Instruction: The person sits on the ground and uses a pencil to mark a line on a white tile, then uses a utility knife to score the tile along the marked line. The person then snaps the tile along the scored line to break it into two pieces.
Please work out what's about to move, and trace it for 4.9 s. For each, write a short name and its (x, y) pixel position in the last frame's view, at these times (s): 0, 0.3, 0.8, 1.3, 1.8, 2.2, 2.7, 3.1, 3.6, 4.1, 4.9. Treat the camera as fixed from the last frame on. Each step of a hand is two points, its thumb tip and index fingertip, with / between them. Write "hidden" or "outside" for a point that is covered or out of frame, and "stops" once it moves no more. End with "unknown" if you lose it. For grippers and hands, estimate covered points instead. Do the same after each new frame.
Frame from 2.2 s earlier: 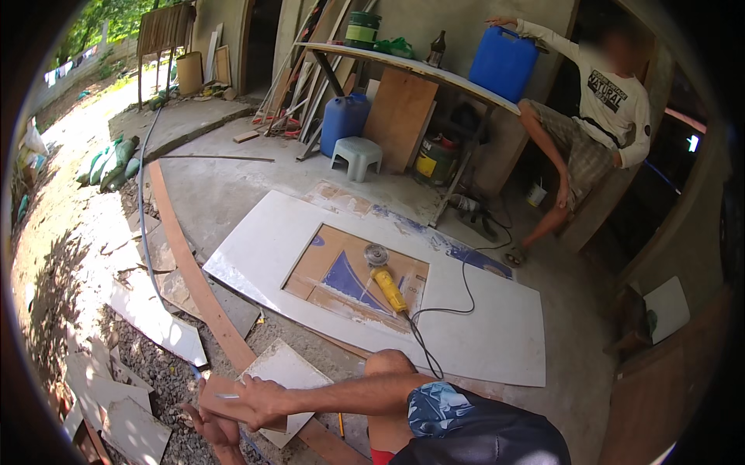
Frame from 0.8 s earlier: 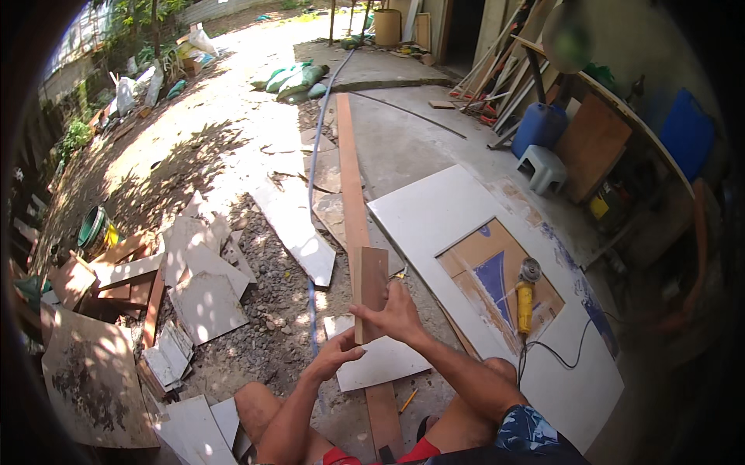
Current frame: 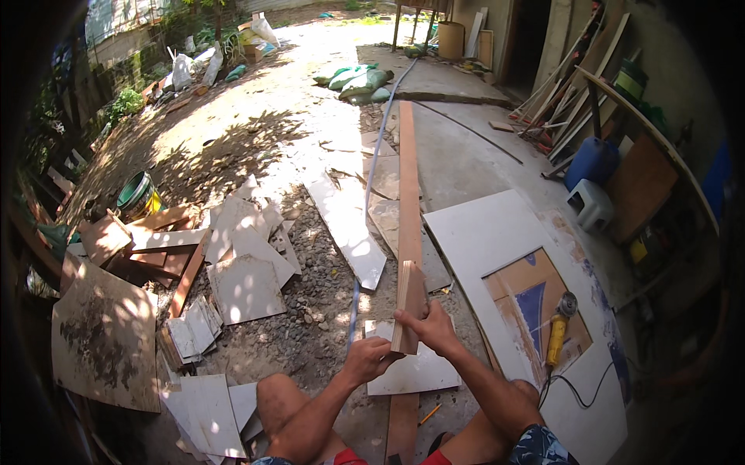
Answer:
brown plywood block: (409, 302) (408, 303) (406, 304) (406, 308) (407, 309) (405, 311) (398, 319) (371, 332) (354, 330) (283, 353) (308, 333)
yellow pencil: (430, 414) (430, 414) (430, 414) (430, 414) (430, 414) (430, 414) (430, 414) (430, 414) (430, 414) (430, 414) (465, 402)
long metal bolt: hidden hidden hidden hidden hidden (416, 301) (409, 309) (365, 328) (353, 317) (337, 336) (309, 366)
left hand: (399, 357)/(396, 351) (399, 358)/(398, 353) (388, 349)/(382, 348) (385, 338)/(383, 337) (386, 338)/(384, 335) (385, 337)/(381, 334) (370, 320)/(378, 317) (374, 332)/(372, 325) (346, 323)/(355, 318) (261, 353)/(281, 342) (295, 325)/(305, 317)
right hand: (397, 314)/(422, 313) (395, 315)/(422, 313) (394, 317)/(421, 311) (392, 323)/(419, 316) (392, 325)/(420, 319) (389, 327)/(418, 319) (383, 336)/(414, 318) (370, 360)/(385, 329) (430, 309)/(430, 287) (426, 416)/(423, 409) (458, 408)/(460, 402)

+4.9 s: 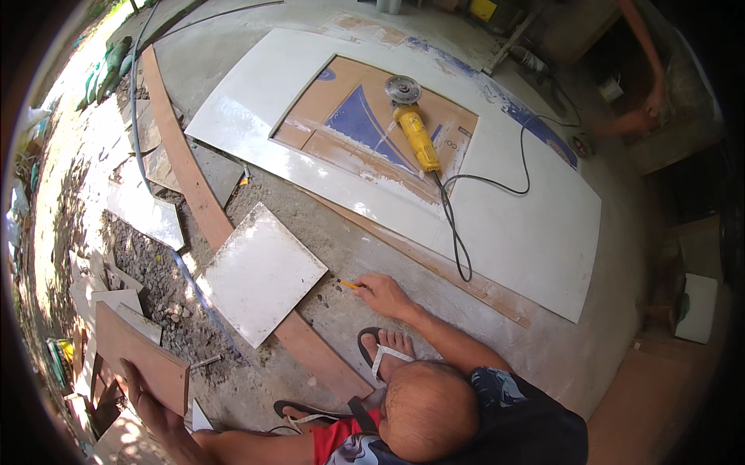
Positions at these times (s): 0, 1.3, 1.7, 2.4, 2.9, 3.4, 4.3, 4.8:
brown plywood block: (142, 358) (178, 360) (181, 356) (248, 269) (260, 265) stops
yellow pencil: (350, 285) (521, 178) (523, 186) (429, 148) (378, 115) (370, 115) (375, 106) (410, 137)
yellow angle grinder: (414, 128) (515, 167) (514, 174) stops
left hand: (124, 365)/(131, 347) (155, 363)/(162, 353) (163, 360)/(167, 350) (247, 253)/(235, 255) (259, 257)/(235, 252) stops
right hand: (355, 292)/(354, 282) (496, 183)/(518, 189) (499, 187)/(517, 196) (422, 156)/(422, 161) (377, 117)/(378, 121) (371, 120)/(374, 123) (376, 111)/(378, 115) (410, 142)/(412, 146)

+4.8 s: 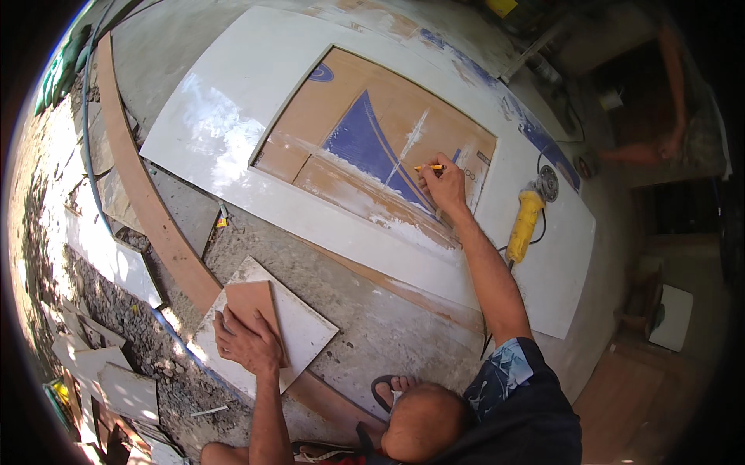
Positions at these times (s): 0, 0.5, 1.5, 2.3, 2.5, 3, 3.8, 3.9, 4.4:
yellow pencil: (430, 167) (430, 116) (439, 137) (470, 163) (470, 167) (441, 173) (438, 237) (405, 289) (373, 357)
left hand: (252, 314)/(224, 308) (253, 314)/(223, 307) (248, 314)/(220, 308) (247, 316)/(218, 310) (248, 316)/(219, 310) (248, 312)/(220, 306) (249, 307)/(222, 303) (251, 305)/(224, 301) (182, 359)/(175, 357)
right hand: (423, 166)/(425, 170) (423, 113)/(425, 115) (435, 135)/(434, 137) (465, 162)/(464, 163) (464, 166)/(462, 167) (439, 173)/(439, 174) (429, 231)/(430, 241) (400, 286)/(403, 291) (376, 362)/(371, 356)

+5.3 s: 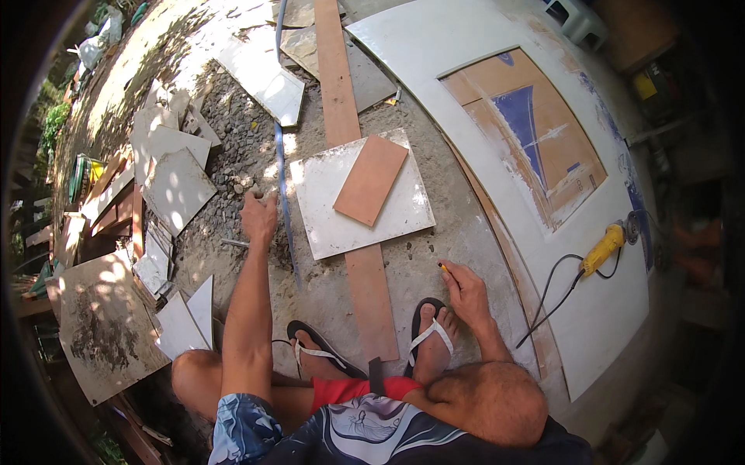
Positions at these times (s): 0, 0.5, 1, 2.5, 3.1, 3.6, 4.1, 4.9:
brown plywood block: (371, 180) (371, 180) (371, 180) (340, 185) (319, 195) (288, 207) (383, 222) (318, 212)
yellow pencil: (443, 269) (430, 288) hidden (451, 289) (475, 283) (493, 279) stops
left hand: (273, 195)/(257, 198) (514, 137)/(511, 111) unknown
right hand: (447, 276)/(443, 264) (436, 293)/(433, 286) (443, 289)/(441, 282) (449, 278)/(456, 282) (478, 264)/(493, 250) (406, 273)/(410, 257) (378, 251)/(396, 202) (318, 246)/(337, 209)

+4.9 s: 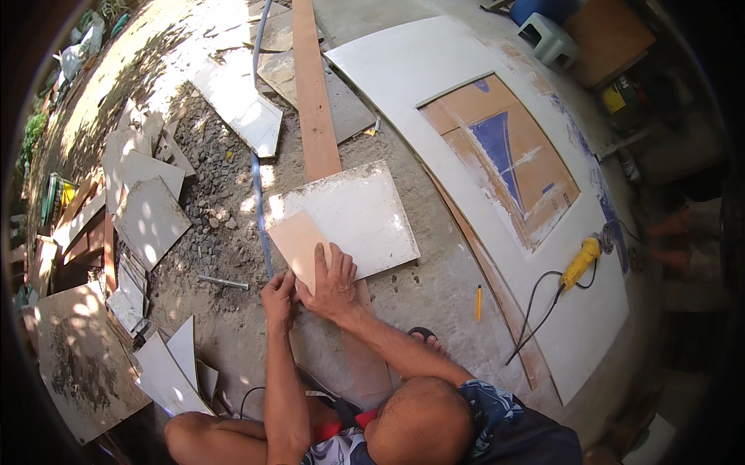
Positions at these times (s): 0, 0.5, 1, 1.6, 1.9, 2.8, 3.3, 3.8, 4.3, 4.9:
brown plywood block: (303, 248) (453, 216) (415, 259) (466, 250) (513, 197) (399, 131) (408, 215) (393, 188) (363, 178) (337, 175)
left hand: (287, 273)/(292, 271) (286, 262)/(275, 257) (383, 212)/(380, 205) (443, 265)/(437, 254) (438, 295)/(424, 289) (217, 241)/(224, 257) (362, 285)/(333, 253) (351, 277)/(307, 261) (266, 269)/(240, 265) (311, 281)/(305, 273)
right hand: (303, 283)/(321, 245) (461, 232)/(455, 211) (436, 280)/(417, 249) (484, 256)/(458, 241) (529, 209)/(507, 193) (413, 147)/(391, 128) (400, 235)/(397, 203) (392, 201)/(384, 173) (355, 192)/(357, 154) (328, 184)/(329, 160)

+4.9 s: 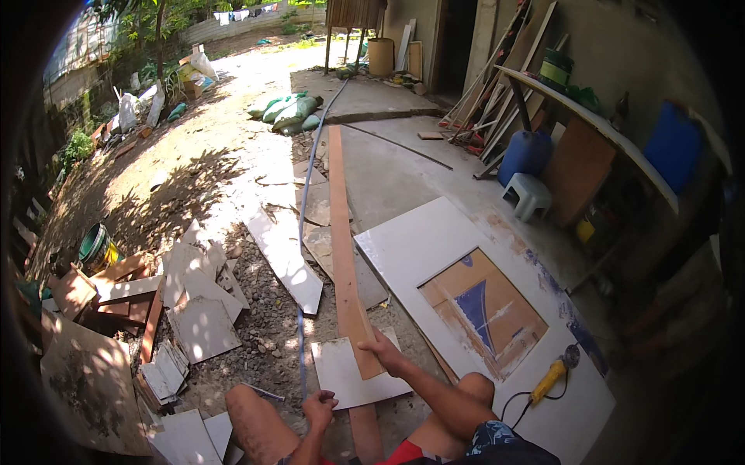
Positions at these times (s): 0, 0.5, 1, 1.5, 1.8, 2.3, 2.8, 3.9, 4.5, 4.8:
brown plywood block: (361, 339) (350, 341) (324, 360) (326, 359) (337, 357) (344, 356) (346, 355) (343, 357) (340, 359) (335, 365)
left hand: (333, 403)/(329, 397) (316, 361)/(316, 353) (299, 349)/(298, 351) (298, 362)/(295, 355) (308, 365)/(305, 358) (307, 365)/(305, 351) (316, 367)/(311, 355) (320, 361)/(315, 355) (320, 363)/(316, 358) (319, 355)/(325, 352)
right hand: (357, 346)/(356, 329) (349, 350)/(349, 331) (322, 367)/(320, 349) (325, 367)/(322, 348) (333, 366)/(332, 346) (341, 366)/(340, 343) (342, 365)/(341, 342) (338, 366)/(337, 345) (334, 368)/(335, 344) (326, 374)/(327, 348)

